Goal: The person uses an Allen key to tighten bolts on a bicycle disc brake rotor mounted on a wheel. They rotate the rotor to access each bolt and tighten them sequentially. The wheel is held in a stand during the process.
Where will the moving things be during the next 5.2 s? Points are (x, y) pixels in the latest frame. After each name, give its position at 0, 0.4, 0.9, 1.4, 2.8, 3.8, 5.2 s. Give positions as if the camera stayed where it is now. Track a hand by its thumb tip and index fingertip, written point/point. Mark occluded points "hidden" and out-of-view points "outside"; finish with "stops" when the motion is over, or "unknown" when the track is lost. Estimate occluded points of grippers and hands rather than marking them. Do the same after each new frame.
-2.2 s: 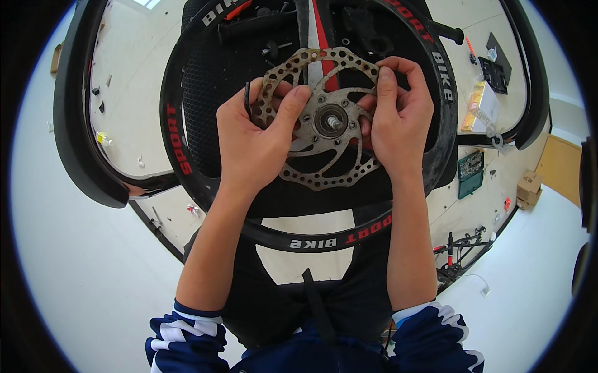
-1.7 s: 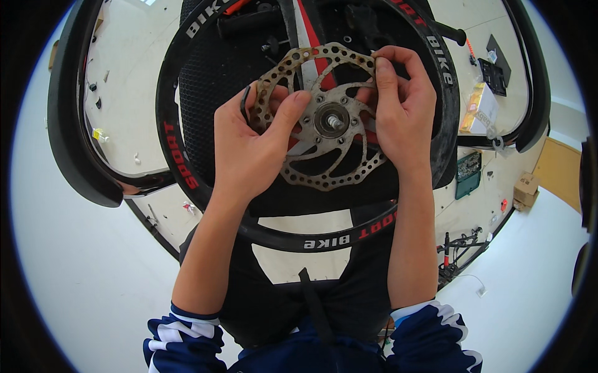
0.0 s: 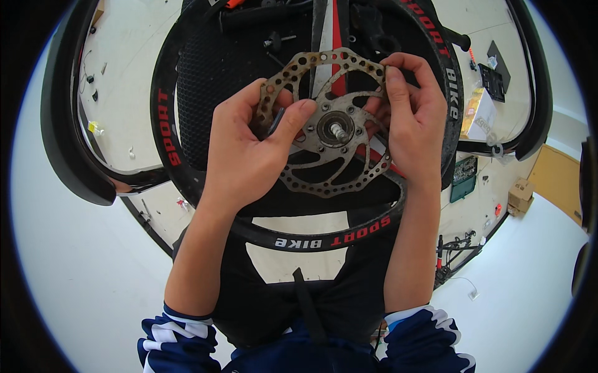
black Allen key: (276, 121) (274, 121) (273, 117) (273, 115) (272, 113) (120, 80) (236, 81)
left hand: (314, 104)/(296, 116) (312, 104)/(294, 116) (312, 104)/(296, 114) (312, 99)/(297, 111) (312, 95)/(299, 108) (90, 88)/(153, 70) unknown
right hand: (391, 69)/(382, 65) (392, 69)/(381, 66) (392, 68)/(381, 65) (389, 68)/(379, 62) (390, 67)/(381, 63) (437, 75)/(430, 60) (328, 119)/(316, 97)

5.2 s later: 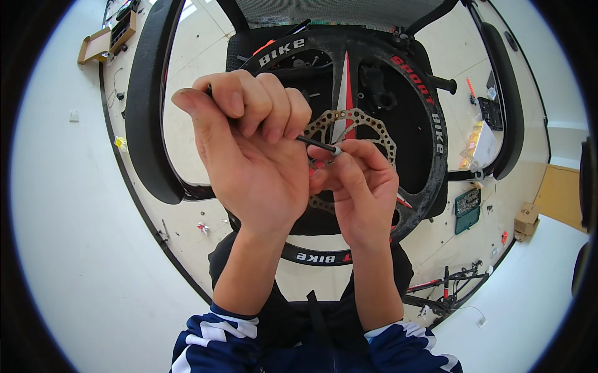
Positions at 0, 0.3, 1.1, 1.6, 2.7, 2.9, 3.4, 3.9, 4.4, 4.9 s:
black Allen key: (308, 141) (332, 147) (326, 88) (294, 130) (282, 133) stops
small silver bolt: (336, 151) (348, 160) (357, 155) (378, 138) (357, 150) stops
left hand: (175, 96)/(234, 120) (205, 88)/(267, 121) (278, 80)/(331, 119) (288, 62)/(319, 87) unknown
right hand: (341, 158)/(334, 145) (343, 168)/(346, 156) (363, 165)/(367, 152) (379, 144)/(379, 130) (365, 156)/(366, 149) (367, 157)/(366, 150) (365, 157)/(365, 147) (364, 156)/(366, 149) (400, 161)/(400, 151) (410, 143)/(411, 138)

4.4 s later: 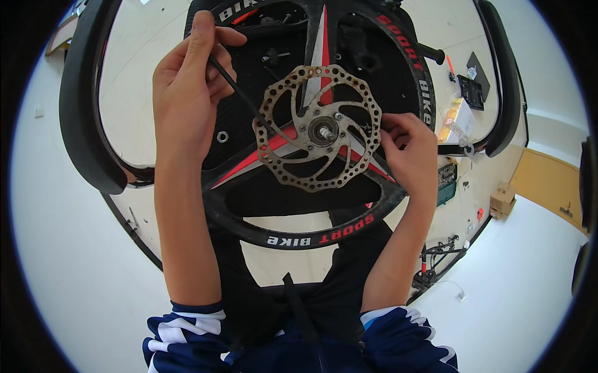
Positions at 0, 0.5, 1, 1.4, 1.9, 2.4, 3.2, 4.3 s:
black Allen key: (243, 97) (244, 92) (242, 92) (243, 90) (241, 86) (241, 84) (241, 81) hidden
small silver bolt: hidden (395, 106) (400, 110) (359, 128) (351, 132) (348, 135) (346, 134) (343, 135)
left hand: (204, 19)/(240, 44) (205, 19)/(241, 44) (200, 21)/(237, 42) (200, 20)/(236, 40) (199, 16)/(235, 39) (200, 7)/(232, 38) (199, 7)/(232, 35) unknown
right hand: (383, 130)/(383, 120) (396, 111)/(396, 106) (401, 111)/(401, 97) (366, 137)/(364, 122) (361, 136)/(358, 123) (360, 142)/(359, 129) (355, 141)/(356, 129) (352, 141)/(356, 131)

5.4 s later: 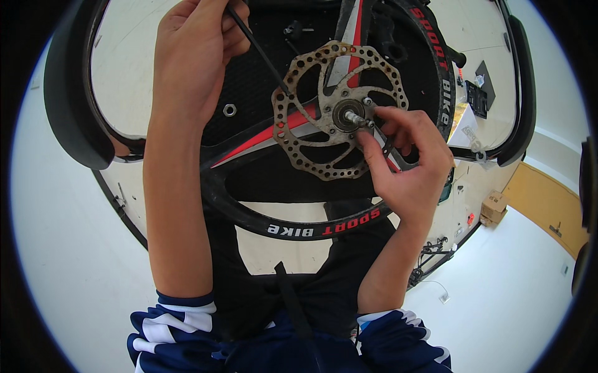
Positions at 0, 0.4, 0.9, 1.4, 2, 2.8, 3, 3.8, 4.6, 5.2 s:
small silver bolt: hidden hidden hidden (413, 108) (389, 74) (348, 94) stops
right hand: (373, 132)/(380, 125) (371, 130)/(383, 123) (412, 125)/(417, 120) (414, 111)/(415, 108) (388, 82)/(386, 57) (364, 103)/(360, 85) (359, 102)/(356, 87) (357, 105)/(357, 89) (358, 99)/(359, 88) (393, 123)/(392, 112)

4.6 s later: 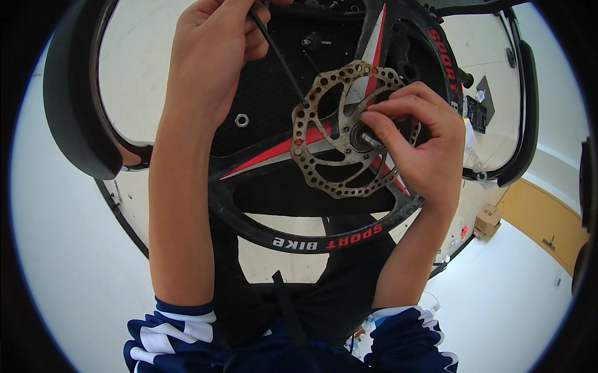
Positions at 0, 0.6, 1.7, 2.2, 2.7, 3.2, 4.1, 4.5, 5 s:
small silver bolt: hidden hidden hidden hidden hidden hidden hidden (382, 159) (351, 151)
right hand: (374, 118)/(376, 108) (400, 140)/(399, 129) (371, 166)/(375, 152) (371, 164)/(377, 151) (364, 161)/(379, 155) (368, 162)/(378, 156) (400, 137)/(402, 127) (385, 168)/(397, 155) (351, 160)/(361, 152)

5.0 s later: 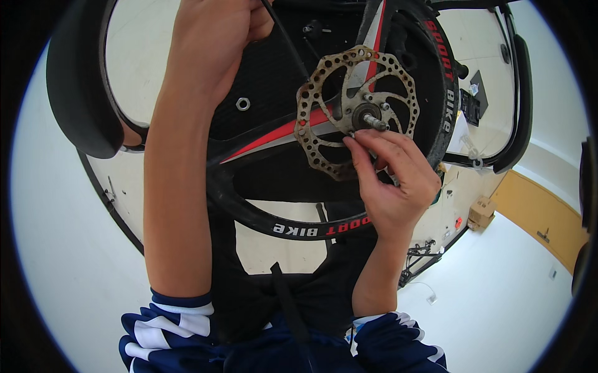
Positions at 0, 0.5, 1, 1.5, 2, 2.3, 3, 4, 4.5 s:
right hand: (353, 145)/(363, 135) (349, 142)/(360, 134) (353, 142)/(363, 133) (346, 142)/(362, 131) (347, 140)/(364, 131) (352, 139)/(364, 133) (435, 135)/(434, 137) (396, 112)/(397, 104) (394, 124)/(399, 103)

